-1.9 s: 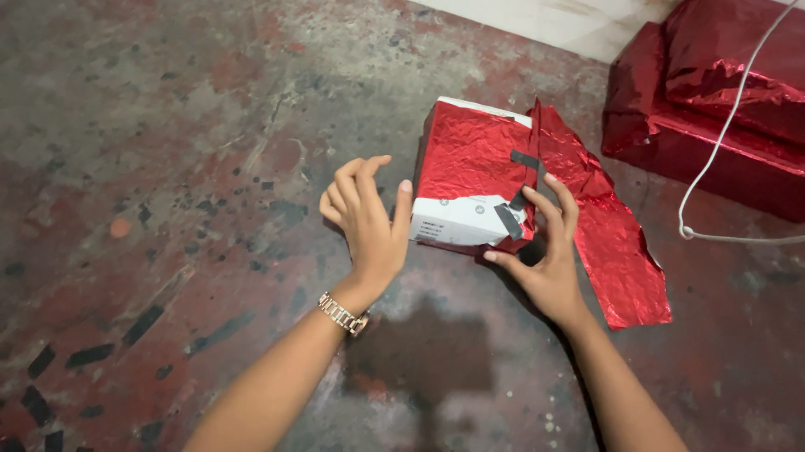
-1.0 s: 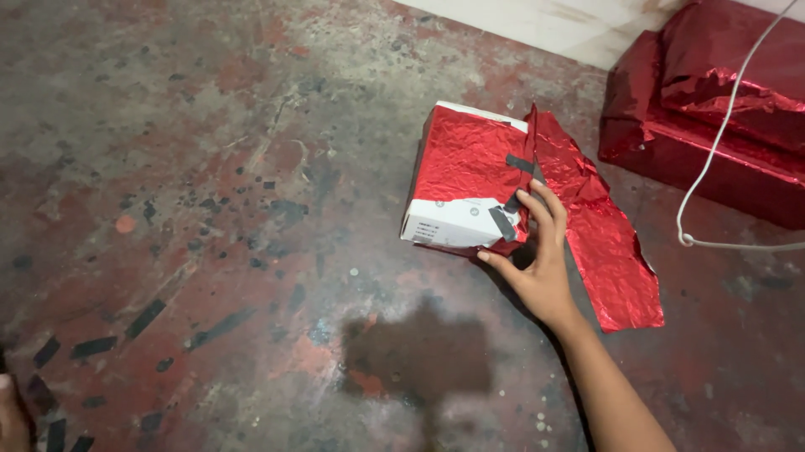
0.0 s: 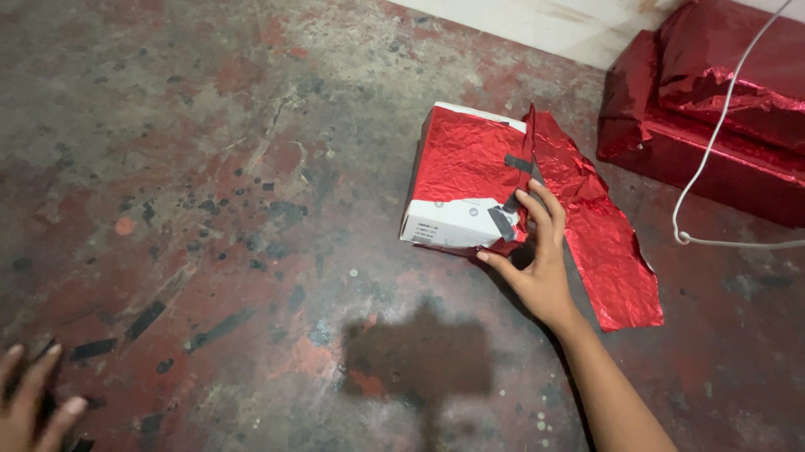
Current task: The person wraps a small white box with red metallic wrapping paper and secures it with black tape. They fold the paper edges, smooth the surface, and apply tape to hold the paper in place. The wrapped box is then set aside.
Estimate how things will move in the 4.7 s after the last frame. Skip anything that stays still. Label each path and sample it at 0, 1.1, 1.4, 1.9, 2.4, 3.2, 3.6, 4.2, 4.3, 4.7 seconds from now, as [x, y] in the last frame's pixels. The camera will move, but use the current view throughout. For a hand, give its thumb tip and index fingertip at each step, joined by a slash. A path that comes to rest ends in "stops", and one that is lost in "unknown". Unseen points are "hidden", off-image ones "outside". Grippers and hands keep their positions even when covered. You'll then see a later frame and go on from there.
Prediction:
black tape strip: [47, 348] [95, 346] [108, 346] [401, 299] [453, 257] hidden hidden hidden hidden [526, 240]
left hand: [79, 400]/[60, 371] [57, 390]/[60, 368] [86, 363]/[94, 339] [391, 282]/[391, 283] [462, 265]/[457, 260] [462, 258]/[477, 232] [462, 240]/[475, 209] [469, 238]/[467, 199] stops

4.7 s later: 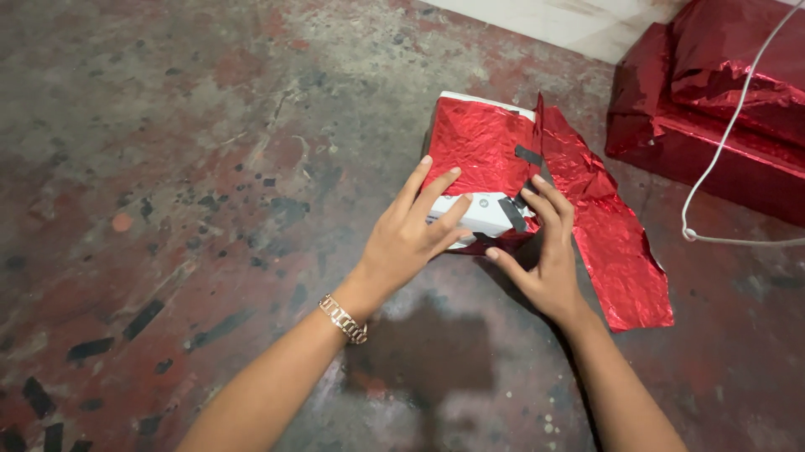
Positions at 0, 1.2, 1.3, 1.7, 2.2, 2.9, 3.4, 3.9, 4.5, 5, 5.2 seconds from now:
white box partly wrapped in red foil: [482, 169] [486, 181] [486, 181] [487, 184] [482, 196] [483, 194] [481, 191] [484, 188] [493, 186] stops
left hand: [468, 234]/[471, 198] [439, 225]/[442, 210] [414, 195]/[417, 174] [409, 152]/[395, 121] [382, 141]/[405, 154] [415, 152]/[416, 110] [421, 173]/[381, 95] [422, 191]/[404, 103] [426, 176]/[420, 145] [407, 156]/[410, 145] [409, 161]/[407, 153]
right hand: [490, 251]/[528, 193] [582, 215]/[588, 186] [587, 215]/[595, 191] [566, 225]/[574, 206] [588, 218]/[604, 198] [551, 241]/[600, 202] [515, 240]/[620, 197] [531, 231]/[618, 183] [558, 215]/[596, 191] [547, 215]/[590, 188] [548, 214]/[590, 188]

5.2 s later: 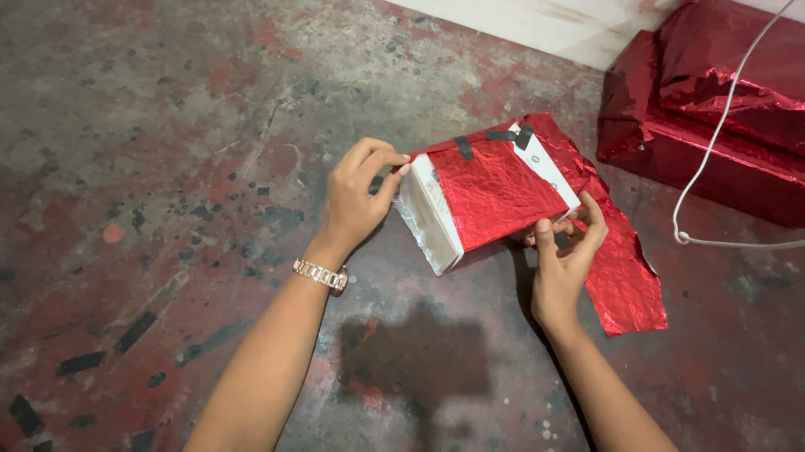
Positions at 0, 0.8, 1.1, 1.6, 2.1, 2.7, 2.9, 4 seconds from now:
left hand: [403, 169]/[401, 161] [399, 166]/[404, 159] [400, 166]/[394, 135] [394, 169]/[396, 150] [382, 164]/[391, 145] [404, 151]/[402, 153] [403, 153]/[403, 155] [402, 165]/[395, 143]

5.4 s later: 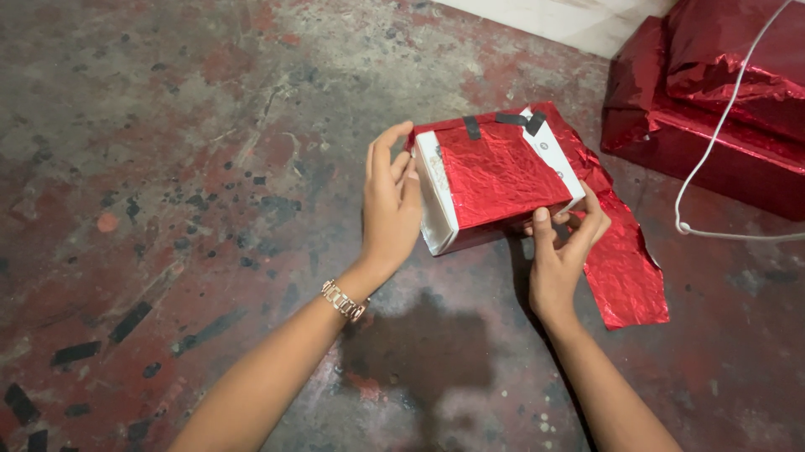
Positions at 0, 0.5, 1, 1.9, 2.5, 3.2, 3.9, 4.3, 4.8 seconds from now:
white box partly wrapped in red foil: [493, 180] [493, 180] [495, 180] [504, 190] [488, 175] [478, 168] stops
left hand: [408, 168]/[406, 126] [396, 145]/[401, 124] [404, 153]/[414, 129] [434, 199]/[441, 182] [455, 222]/[446, 211] [481, 235]/[472, 237] stops
right hand: [540, 211]/[575, 185] [540, 211]/[574, 187] [540, 211]/[576, 187] [569, 205]/[590, 182] [559, 198]/[556, 165] [581, 198]/[582, 181] [464, 250]/[495, 218] [479, 242]/[493, 225] [486, 238]/[493, 226]

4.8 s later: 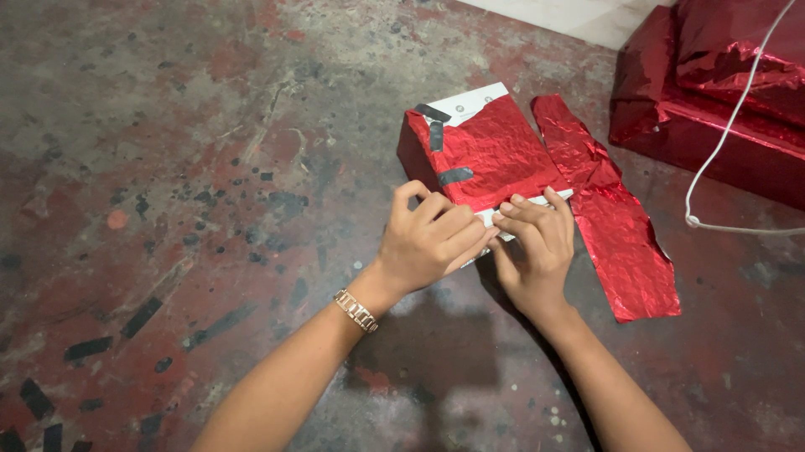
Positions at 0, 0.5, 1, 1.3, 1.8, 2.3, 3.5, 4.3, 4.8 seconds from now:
left hand: [489, 236]/[480, 228] [487, 238]/[481, 219] [477, 241]/[487, 225] [473, 241]/[492, 232] [468, 231]/[488, 212] [467, 225]/[478, 206] unknown
right hand: [492, 234]/[499, 221] [491, 233]/[506, 221] [493, 229]/[504, 218] [496, 228]/[502, 219] [484, 223]/[494, 218] stops

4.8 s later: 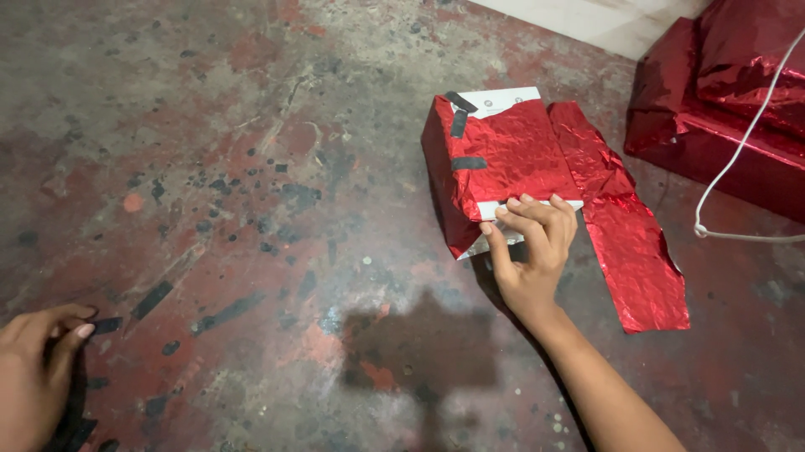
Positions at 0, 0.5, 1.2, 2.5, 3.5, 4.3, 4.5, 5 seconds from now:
black tape strip: [103, 326] [101, 312] [471, 250] hidden hidden hidden hidden [487, 217]
left hand: [83, 329]/[80, 321] [81, 331]/[84, 318] [463, 254]/[463, 239] [473, 239]/[466, 229] [456, 231]/[453, 169] [469, 234]/[456, 170] [472, 222]/[459, 165] [480, 216]/[471, 180]
right hand: [485, 223]/[500, 214] [485, 221]/[501, 219] [482, 224]/[498, 216] [485, 234]/[494, 209] [489, 229]/[491, 209] [476, 234]/[511, 197] [481, 220]/[510, 198] [501, 209]/[513, 194]

